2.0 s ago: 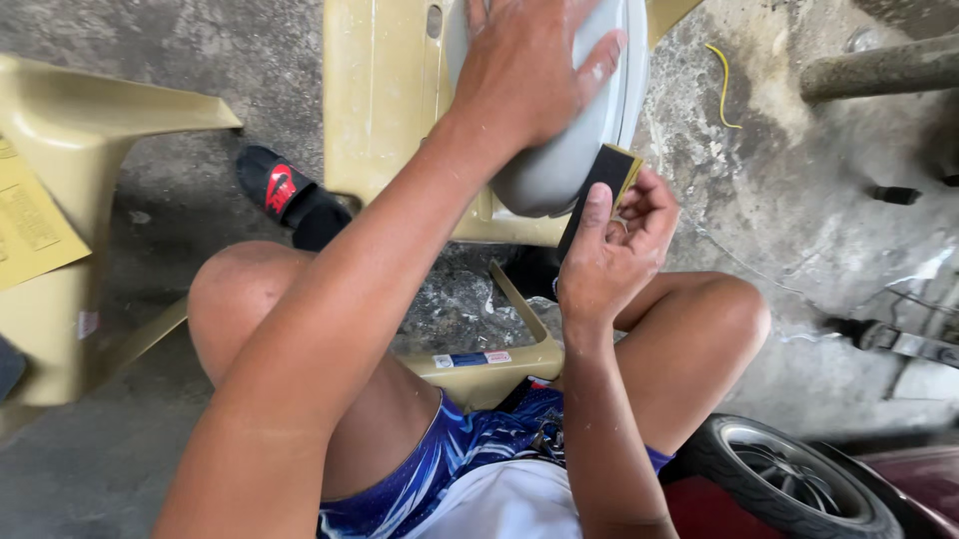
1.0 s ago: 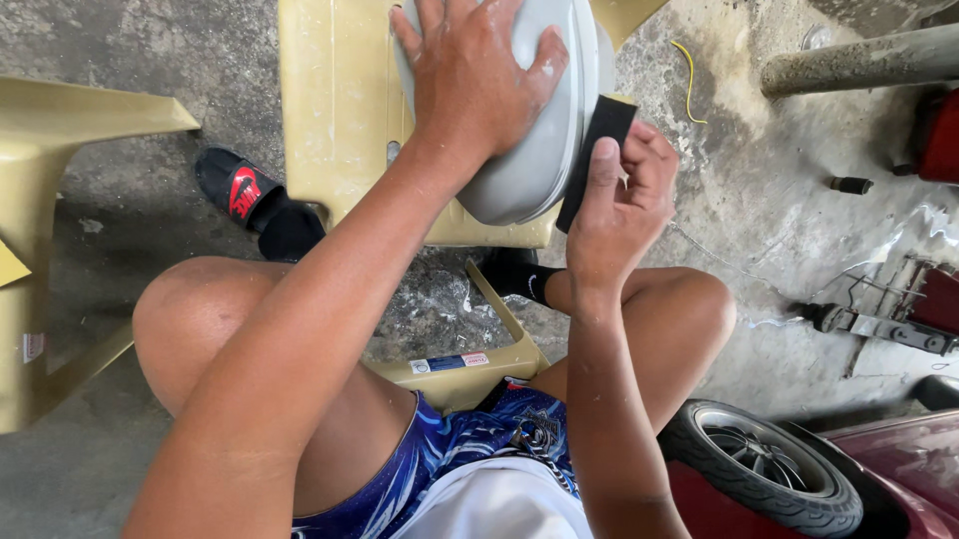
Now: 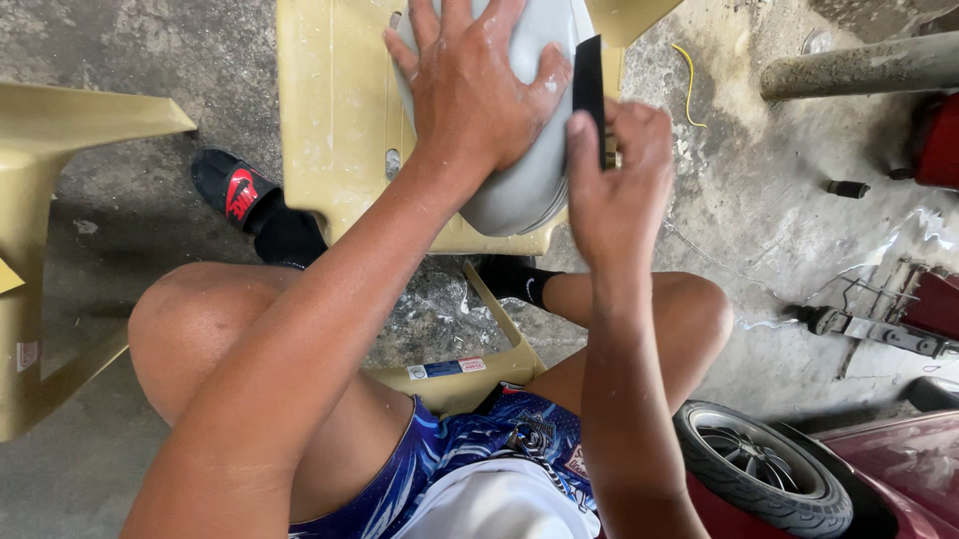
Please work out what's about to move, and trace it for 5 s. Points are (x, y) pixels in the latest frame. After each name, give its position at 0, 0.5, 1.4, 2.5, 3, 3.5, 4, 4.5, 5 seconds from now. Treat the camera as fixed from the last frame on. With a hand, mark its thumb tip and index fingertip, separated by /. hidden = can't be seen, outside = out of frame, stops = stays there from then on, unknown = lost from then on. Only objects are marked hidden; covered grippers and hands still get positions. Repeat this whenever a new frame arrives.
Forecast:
gray plastic cover: (506, 105) (508, 104) (505, 104) (524, 94) stops
folded black and yellow sandpaper: (590, 93) (589, 151) (594, 76) (589, 175) (588, 175) (599, 82) (595, 35) (598, 141) (577, 200)
right hand: (582, 115)/(591, 107) (569, 176)/(569, 162) (582, 116)/(572, 122) (560, 209)/(556, 200) (569, 210)/(560, 209) (585, 128)/(581, 132) (585, 81)/(582, 79) (578, 177)/(578, 159) (553, 238)/(558, 215)

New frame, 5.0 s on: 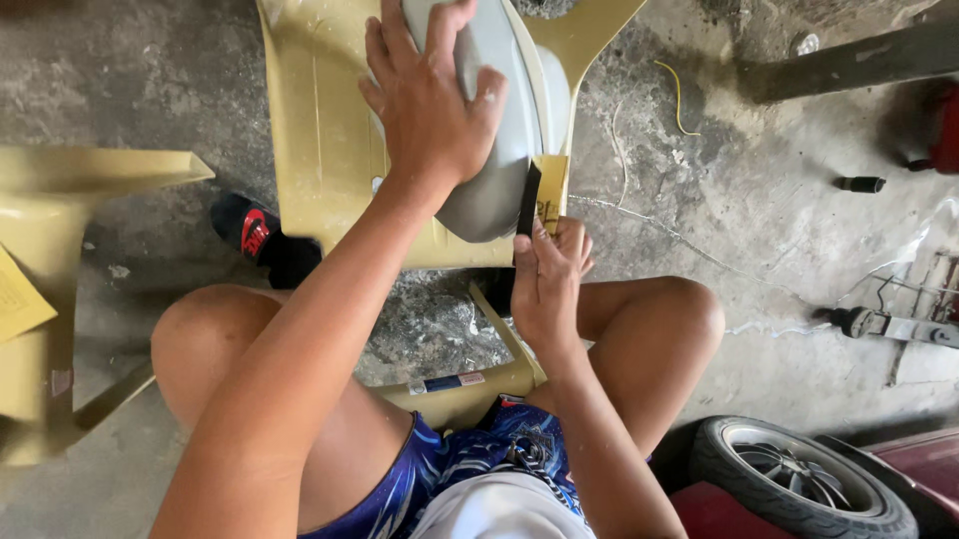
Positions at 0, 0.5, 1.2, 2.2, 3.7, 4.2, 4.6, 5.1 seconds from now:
gray plastic cover: (482, 111) (478, 105) (474, 98) (480, 106) (489, 92) (479, 99) (478, 105) (501, 105)
folded black and yellow sandpaper: (542, 198) (526, 39) (537, 82) (544, 147) (556, 179) (555, 102) (551, 114) (576, 253)
left hand: (485, 76)/(461, 4) (486, 79)/(463, 5) (489, 75)/outside (486, 82)/(465, 4) (476, 75)/outside (485, 74)/(466, 7) (487, 82)/(467, 6) (507, 70)/outside
right hand: (522, 235)/(529, 215) (519, 78)/(520, 59) (535, 127)/(527, 119) (529, 184)/(531, 141) (548, 204)/(560, 185) (546, 134)/(558, 123) (540, 142)/(549, 132) (575, 257)/(575, 251)

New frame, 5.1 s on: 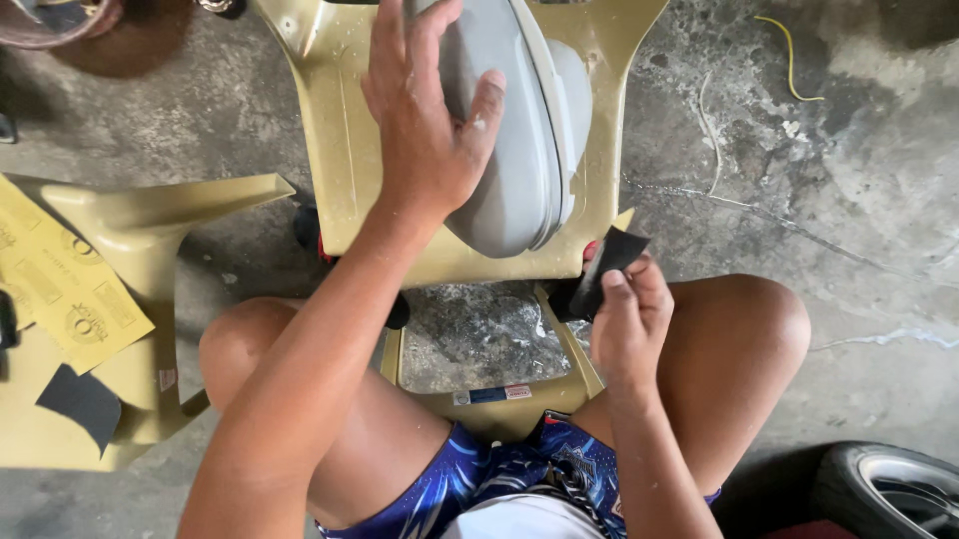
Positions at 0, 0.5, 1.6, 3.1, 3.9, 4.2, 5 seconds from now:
gray plastic cover: (494, 117) (513, 141) (289, 205) (382, 260) (380, 249) (359, 244) (375, 237)
folded black and yellow sandpaper: (608, 266) (619, 298) (644, 159) (517, 139) (447, 205) (412, 264) (430, 303)
left hand: (497, 78)/(467, 6) (541, 182)/(573, 132) (193, 215)/(218, 209) (356, 251)/(400, 241) (351, 242)/(405, 227) (335, 271)/(390, 228) (332, 255)/(409, 238)
right hand: (607, 271)/(609, 263) (666, 295)/(606, 246) (624, 178)/(655, 181) (519, 114)/(511, 76) (444, 229)/(459, 184) (393, 288)/(409, 258) (424, 310)/(412, 290)

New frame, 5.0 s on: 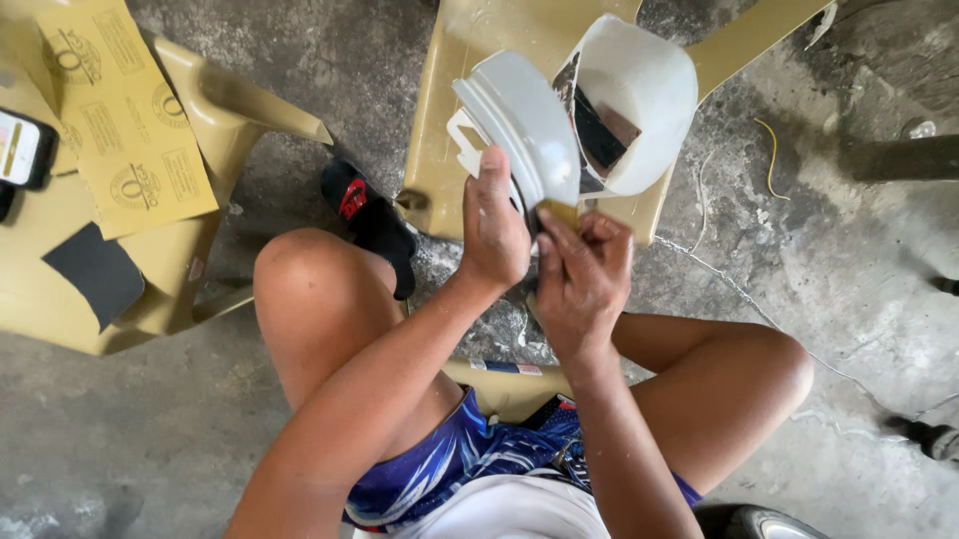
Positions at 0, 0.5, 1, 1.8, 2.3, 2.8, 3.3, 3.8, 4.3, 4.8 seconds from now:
gray plastic cover: (524, 150) (523, 151) (527, 173) (531, 192) (538, 190) (529, 201) (533, 214) (530, 213) (524, 205) (515, 207)
folded black and yellow sandpaper: (556, 222) (552, 215) (566, 148) (566, 174) (550, 230) (554, 188) (562, 160) (562, 175) (559, 198) (547, 184)
left hand: (486, 152)/(546, 163) (483, 152)/(544, 151) (513, 153)/(559, 182) (520, 148)/(567, 177) (506, 143)/(558, 165) (507, 143)/(558, 169) (513, 145)/(558, 159) (510, 137)/(559, 166) (499, 146)/(540, 179) (478, 132)/(533, 142)
right hand: (543, 229)/(547, 203) (544, 211)/(550, 188) (546, 205)/(553, 196) (555, 202)/(556, 197) (555, 229)/(557, 207) (546, 209)/(554, 212) (554, 197)/(558, 190) (559, 210)/(563, 191) (559, 240)/(549, 202) (548, 229)/(537, 194)

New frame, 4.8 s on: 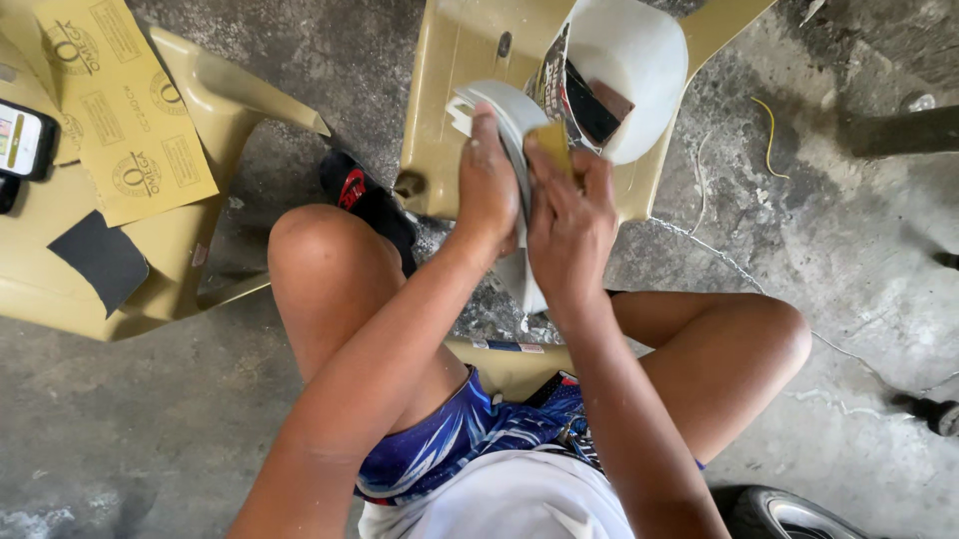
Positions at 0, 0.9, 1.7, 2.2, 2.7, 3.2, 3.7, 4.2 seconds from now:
gray plastic cover: (515, 177) (520, 168) (505, 141) (506, 158) (528, 159) (542, 164) (527, 177) (545, 214)
folded black and yellow sandpaper: (547, 150) (546, 228) (576, 177) (687, 108) (573, 176) (575, 172) (614, 173) (563, 226)
cut white plastic jug with label: (613, 81) (613, 81) (613, 81) (622, 47) (623, 58) stops
left hand: (477, 101)/(532, 111) (458, 86)/(511, 95) (519, 143)/(508, 133) (525, 190)/(506, 148) (554, 238)/(529, 172) (566, 263)/(542, 203) (523, 221)/(524, 204) (535, 251)/(537, 236)
right hand: (549, 196)/(537, 160) (539, 243)/(538, 217) (577, 185)/(576, 178) (676, 102)/(685, 90) (571, 194)/(576, 170) (568, 175)/(577, 160) (618, 177)/(620, 172) (572, 255)/(571, 234)

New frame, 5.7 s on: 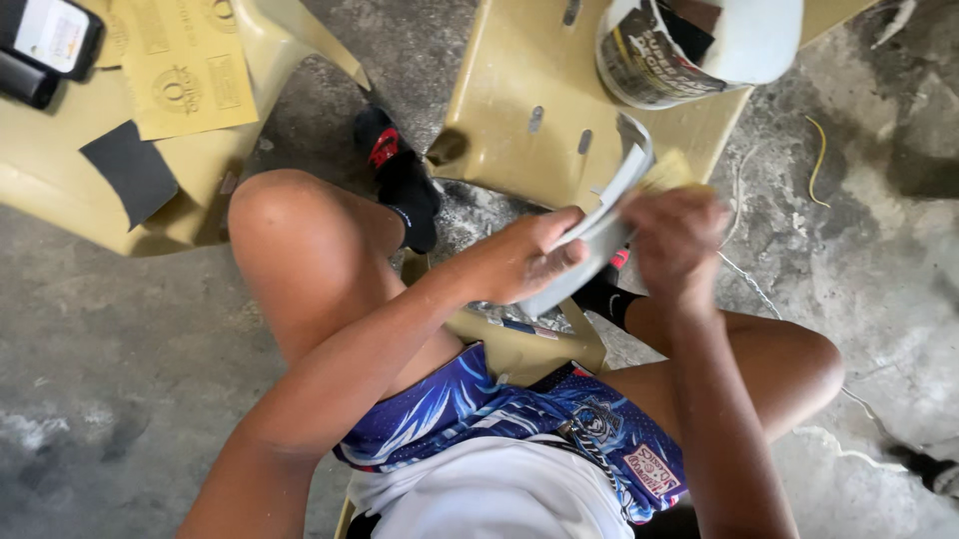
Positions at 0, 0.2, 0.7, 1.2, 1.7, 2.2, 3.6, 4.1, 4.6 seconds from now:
gray plastic cover: (599, 228) (608, 198) (604, 208) (600, 228) (603, 231) (622, 201) (613, 232) (628, 231) (634, 236)
folded black and yellow sandpaper: (667, 177) (632, 208) (648, 181) (649, 167) (663, 177) (642, 205) (663, 184) (702, 170) (698, 186)
left hand: (586, 253)/(584, 246) (588, 245)/(595, 230) (588, 241)/(598, 236) (589, 242)/(600, 227) (583, 246)/(604, 230) (585, 266)/(602, 241) (583, 318)/(595, 251) (586, 316)/(599, 258) (590, 320)/(608, 254)
right hand: (623, 231)/(613, 219) (611, 235)/(603, 234) (626, 233)/(605, 228) (643, 212)/(625, 196) (628, 227)/(630, 216) (620, 254)/(612, 251) (638, 224)/(640, 212) (698, 216)/(683, 197) (696, 220)/(682, 200)

